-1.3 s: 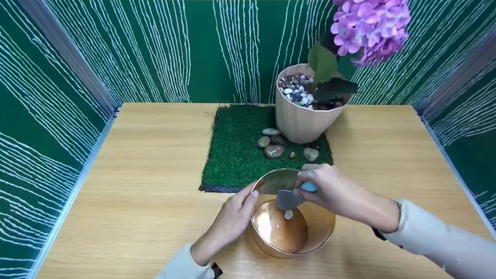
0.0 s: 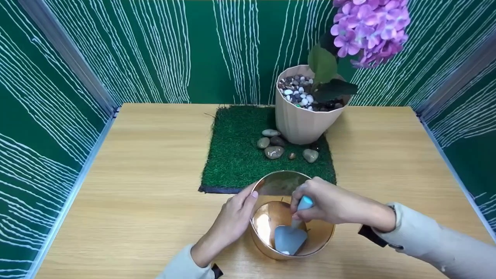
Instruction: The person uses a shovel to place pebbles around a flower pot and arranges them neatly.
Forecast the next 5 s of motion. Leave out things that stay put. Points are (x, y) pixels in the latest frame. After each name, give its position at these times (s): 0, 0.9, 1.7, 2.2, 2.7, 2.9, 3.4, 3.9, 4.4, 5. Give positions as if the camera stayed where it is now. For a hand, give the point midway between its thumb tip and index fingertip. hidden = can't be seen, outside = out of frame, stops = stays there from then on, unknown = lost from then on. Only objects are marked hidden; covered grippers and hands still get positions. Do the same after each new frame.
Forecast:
light blue toy shovel: (295, 226) (300, 213) (297, 202) (293, 209) (291, 221) (291, 226) (296, 221) (300, 215) (300, 213) (297, 212)
small white pebble: (285, 253) (277, 249) (279, 236) (279, 236) (278, 251) (278, 252) (277, 253) (273, 249) (267, 242) (263, 239)
right hand: (302, 215) (323, 188) (318, 185) (303, 200) (298, 213) (298, 217) (311, 203) (323, 191) stops

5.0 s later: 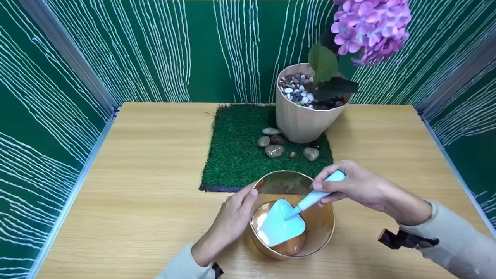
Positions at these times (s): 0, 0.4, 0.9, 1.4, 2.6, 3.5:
light blue toy shovel: (298, 210) (299, 211) (302, 211) (302, 211) (327, 153) (323, 151)
small white pebble: (263, 237) (268, 242) (264, 237) (264, 236) (285, 158) (293, 145)
right hand: (324, 187) (324, 190) (331, 189) (332, 190) (362, 140) (352, 141)

